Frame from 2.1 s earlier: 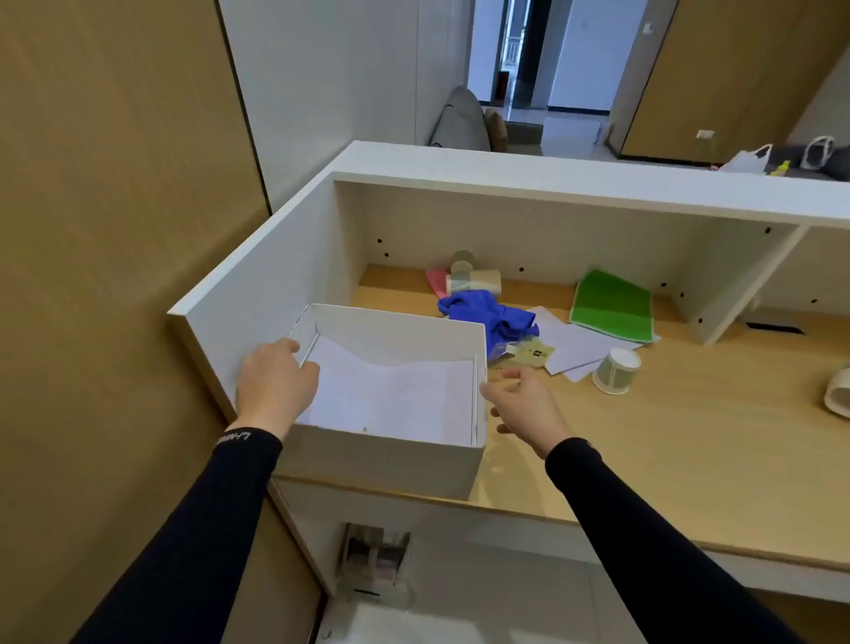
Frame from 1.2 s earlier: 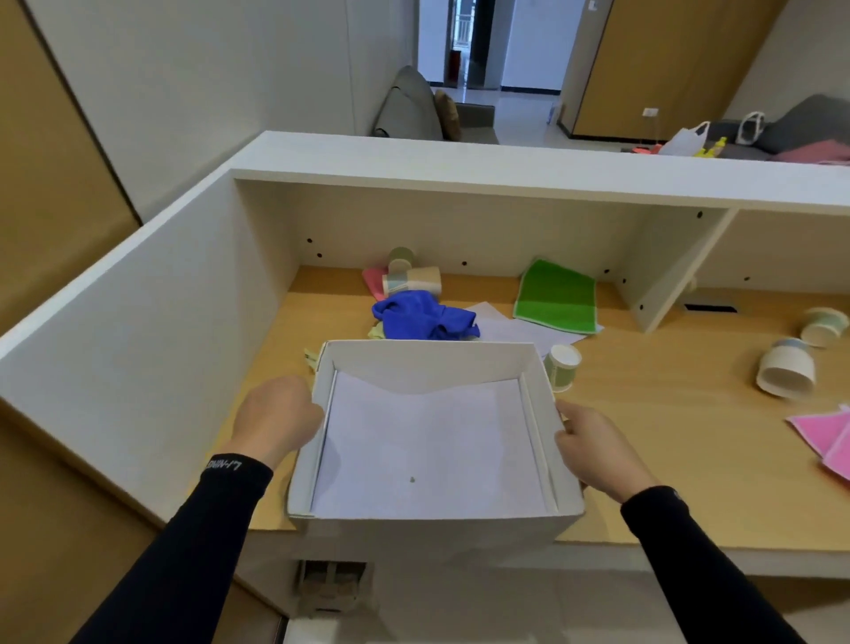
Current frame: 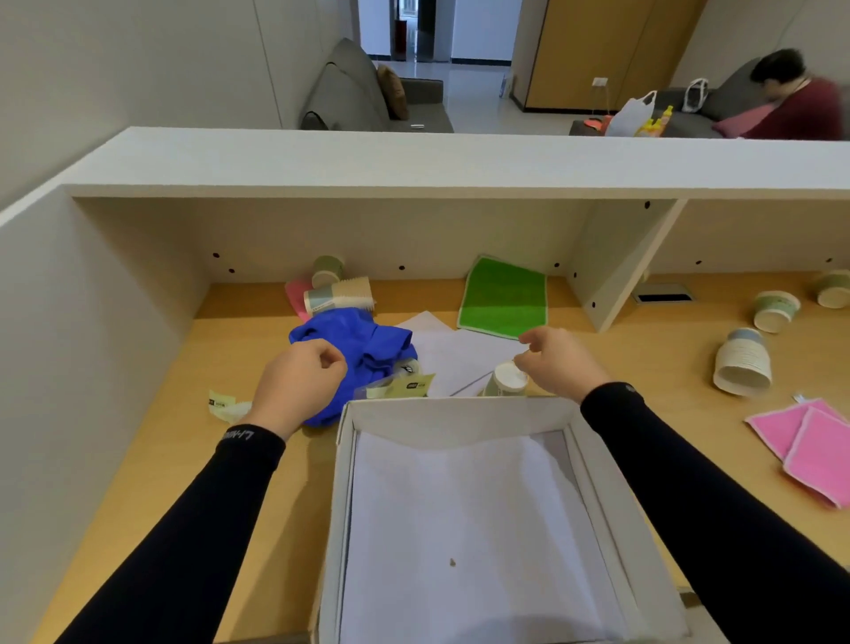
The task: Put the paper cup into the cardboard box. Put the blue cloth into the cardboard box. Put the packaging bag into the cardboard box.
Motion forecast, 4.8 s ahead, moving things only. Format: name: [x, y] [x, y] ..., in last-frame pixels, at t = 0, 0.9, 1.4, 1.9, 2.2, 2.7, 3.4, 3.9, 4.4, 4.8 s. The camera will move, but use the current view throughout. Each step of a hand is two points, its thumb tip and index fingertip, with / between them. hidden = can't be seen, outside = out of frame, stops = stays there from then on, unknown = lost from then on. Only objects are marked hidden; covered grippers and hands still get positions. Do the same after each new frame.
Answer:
green paper cup: [506, 381] [490, 353] [445, 573] stops
blue cloth: [359, 353] [359, 353] [359, 353] [342, 361] [346, 367] [354, 349] [463, 357] [475, 490] [481, 476] [481, 476]
green and clear packaging bag: [398, 386] [398, 386] [398, 386] [398, 386] [398, 386] [398, 386] [398, 386] [398, 386] [325, 381] [339, 365]
left hand: [336, 358]/[341, 366] [331, 362]/[340, 370] [366, 369]/[371, 377] [322, 362]/[285, 331] [324, 371]/[298, 327] [331, 299]/[337, 297] [475, 208]/[488, 199] [412, 419]/[430, 408] [271, 408]/[260, 381] [292, 371]/[273, 342]
right hand: [519, 355]/[519, 336] [493, 346]/[501, 332] [471, 413]/[473, 396] [371, 354]/[366, 325] [360, 369]/[373, 341] [355, 319]/[347, 287] [477, 257]/[490, 233] [453, 434]/[457, 410] [381, 378]/[392, 348] [403, 363]/[388, 361]

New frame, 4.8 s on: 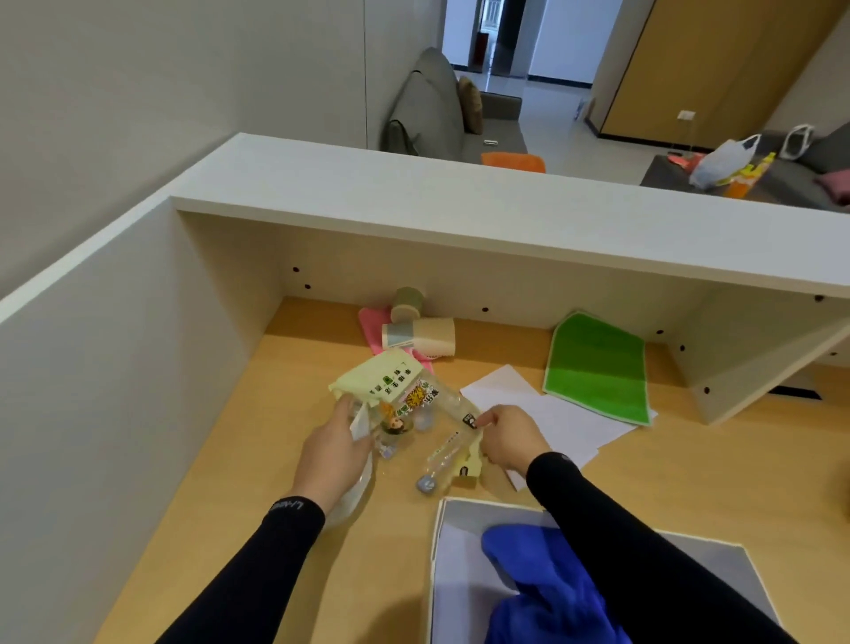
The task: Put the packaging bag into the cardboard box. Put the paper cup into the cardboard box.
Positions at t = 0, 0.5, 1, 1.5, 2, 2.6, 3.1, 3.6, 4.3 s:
green and clear packaging bag: [409, 414] [504, 374] [592, 571] [517, 591] [506, 613] [526, 597] stops
stack of blue and white paper cups: [420, 336] [420, 336] [420, 336] [420, 336] [420, 336] [420, 336] [419, 336] [460, 351] [671, 581]
left hand: [371, 430]/[352, 389] [498, 402]/[496, 403] outside outside outside [401, 406]/[406, 402] [402, 350]/[388, 324] [427, 361]/[421, 322] [645, 582]/[633, 537]
right hand: [493, 438]/[474, 430] [666, 387]/[619, 342] outside/[735, 578] outside outside/[630, 611] [506, 395]/[493, 381] [444, 348]/[463, 334] [511, 342]/[498, 339] [738, 571]/[721, 559]

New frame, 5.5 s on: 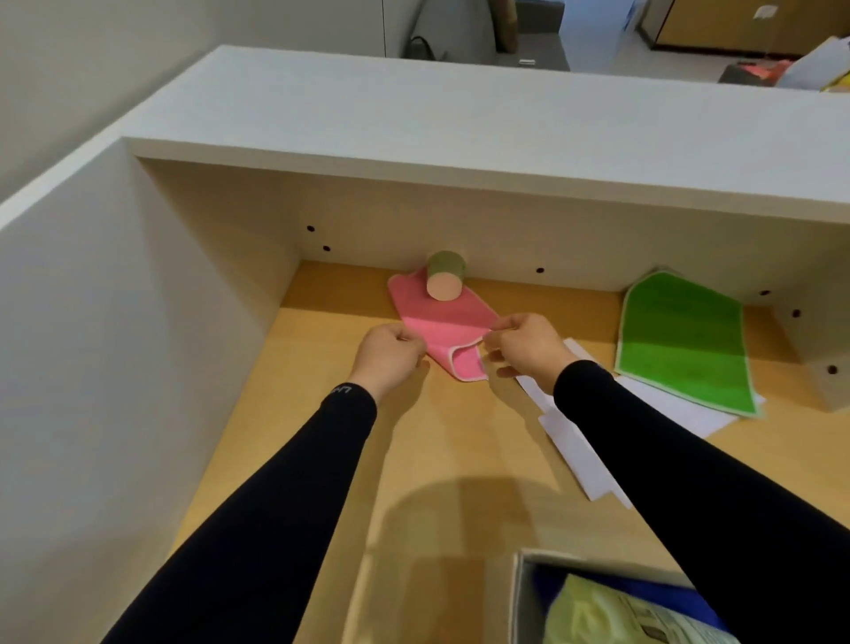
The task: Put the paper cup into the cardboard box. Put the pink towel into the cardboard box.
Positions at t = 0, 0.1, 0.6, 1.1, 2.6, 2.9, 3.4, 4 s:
green paper cup: [445, 275] [445, 275] [449, 273] [502, 291] outside stops
pink towel: [445, 323] [445, 323] [445, 323] [445, 323] [445, 323] [445, 323] [449, 312] [658, 379]
left hand: [419, 344]/[427, 346] [423, 329]/[423, 327] [445, 263]/[446, 269] [462, 269]/[469, 275] [558, 513]/[554, 527] [451, 390]/[461, 402] [447, 351]/[453, 332] [579, 402]/[593, 403]
right hand: [489, 337]/[488, 331] [479, 319]/[483, 314] [462, 262]/[446, 281] [520, 278]/[505, 287] [694, 546]/[668, 524] [536, 386]/[524, 385] [480, 386]/[477, 320] [776, 370]/[807, 377]

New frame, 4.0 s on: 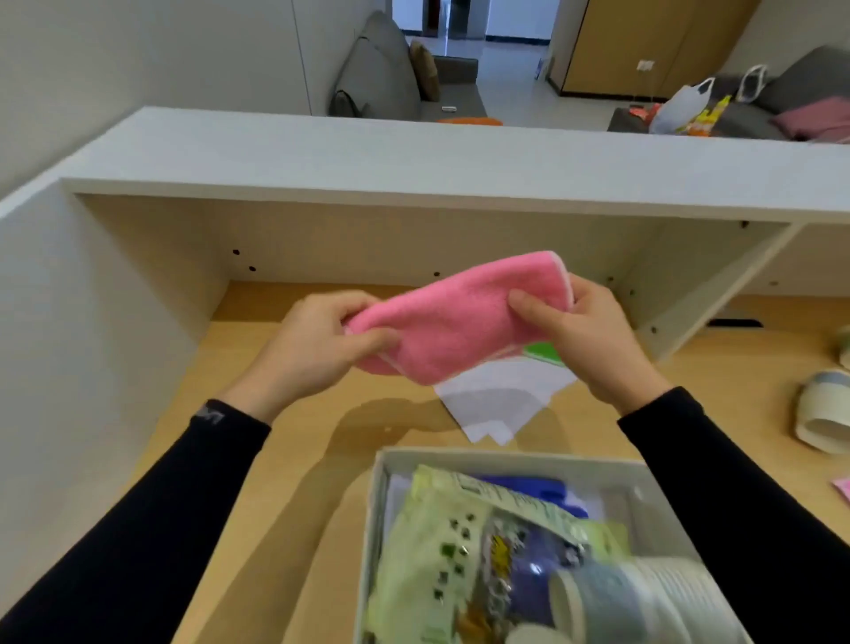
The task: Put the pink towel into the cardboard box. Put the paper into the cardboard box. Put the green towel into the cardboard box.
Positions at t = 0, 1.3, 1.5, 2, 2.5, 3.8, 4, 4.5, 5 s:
pink towel: [458, 319] [547, 585] stops
white paper sheets: [502, 396] [502, 396] [502, 396] [498, 384] [479, 353] [517, 534] [528, 544] [621, 512] [621, 512]
green towel: [542, 352] [542, 352] [542, 352] [542, 352] [556, 335] [499, 390] [499, 390] [499, 390] [494, 373]
left hand: [400, 334]/[401, 331] [455, 382]/[441, 383] [449, 371]/[420, 344] [473, 376]/[463, 364] [474, 326]/[472, 324] [481, 586]/[495, 535] [480, 581]/[474, 544] [483, 382]/[490, 386] [488, 410]/[482, 393]
right hand: [505, 297]/[508, 295] [583, 385]/[581, 384] [556, 387]/[560, 380] [524, 378]/[533, 389] [572, 327]/[574, 351] [625, 599]/[641, 597] [618, 549]/[624, 528] [595, 405]/[595, 408] [549, 392]/[535, 376]

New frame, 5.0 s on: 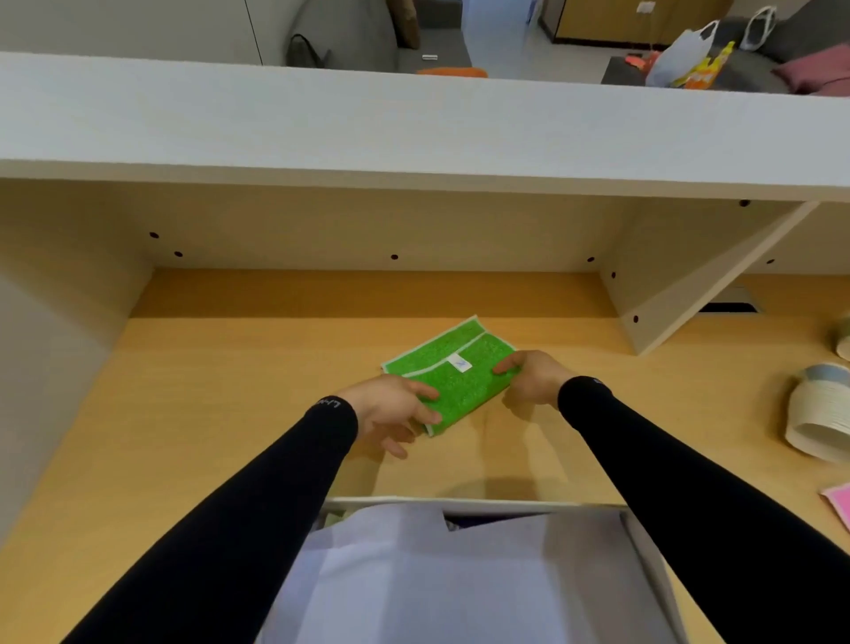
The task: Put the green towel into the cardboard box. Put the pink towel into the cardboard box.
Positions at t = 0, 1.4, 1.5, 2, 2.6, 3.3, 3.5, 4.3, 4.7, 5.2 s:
white cardboard box: [478, 584] [478, 584] [478, 584] [478, 584] [478, 584] [478, 584] [478, 584] [478, 584] [478, 584] [466, 619]
green towel: [452, 374] [468, 564] [463, 564] outside stops
pink towel: [839, 505] [839, 505] [839, 505] [839, 505] [839, 505] [829, 496] outside [541, 567] [469, 560] outside
left hand: [438, 425]/[435, 400] [398, 567]/[391, 512] [392, 567]/[392, 512] outside outside outside outside [470, 611]/[455, 535] [428, 592]/[408, 564] [284, 616]/[298, 572]
right hand: [512, 397]/[498, 376] [556, 621]/[566, 582] [573, 619]/[579, 584] outside outside outside outside [716, 572]/[724, 571] [621, 604]/[584, 565] [722, 599]/[669, 505]

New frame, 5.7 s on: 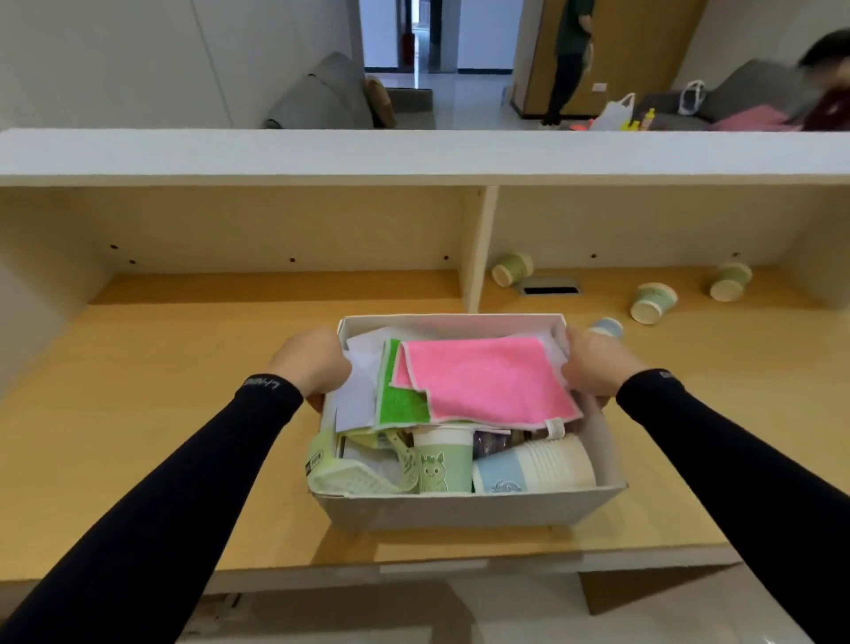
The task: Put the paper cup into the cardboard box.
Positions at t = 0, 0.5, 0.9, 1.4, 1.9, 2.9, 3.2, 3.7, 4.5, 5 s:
white cardboard box: [462, 422] [559, 447] [567, 452] stops
stack of blue and white paper cups: [606, 329] [606, 329] [606, 329] [596, 338] [611, 276] [640, 367] stops
green paper cup: [511, 270] [511, 270] [511, 270] [511, 270] [511, 270] [511, 270] [511, 270] [516, 267] [555, 275] [519, 413]
left hand: [327, 358]/[336, 373] [466, 380]/[465, 385] [578, 297]/[570, 301] [580, 330]/[575, 336] [593, 244]/[588, 248] [573, 296]/[552, 299] [543, 279]/[537, 278] [515, 267]/[519, 262] [567, 262]/[555, 254] [538, 420]/[521, 388]
right hand: [572, 364]/[569, 346] [694, 375]/[671, 362] [658, 298]/[644, 290] [613, 322]/[612, 311] [644, 265]/[638, 258] [647, 299]/[638, 296] [601, 280]/[589, 272] [546, 271]/[541, 250] [594, 244]/[586, 258] [564, 392]/[543, 371]

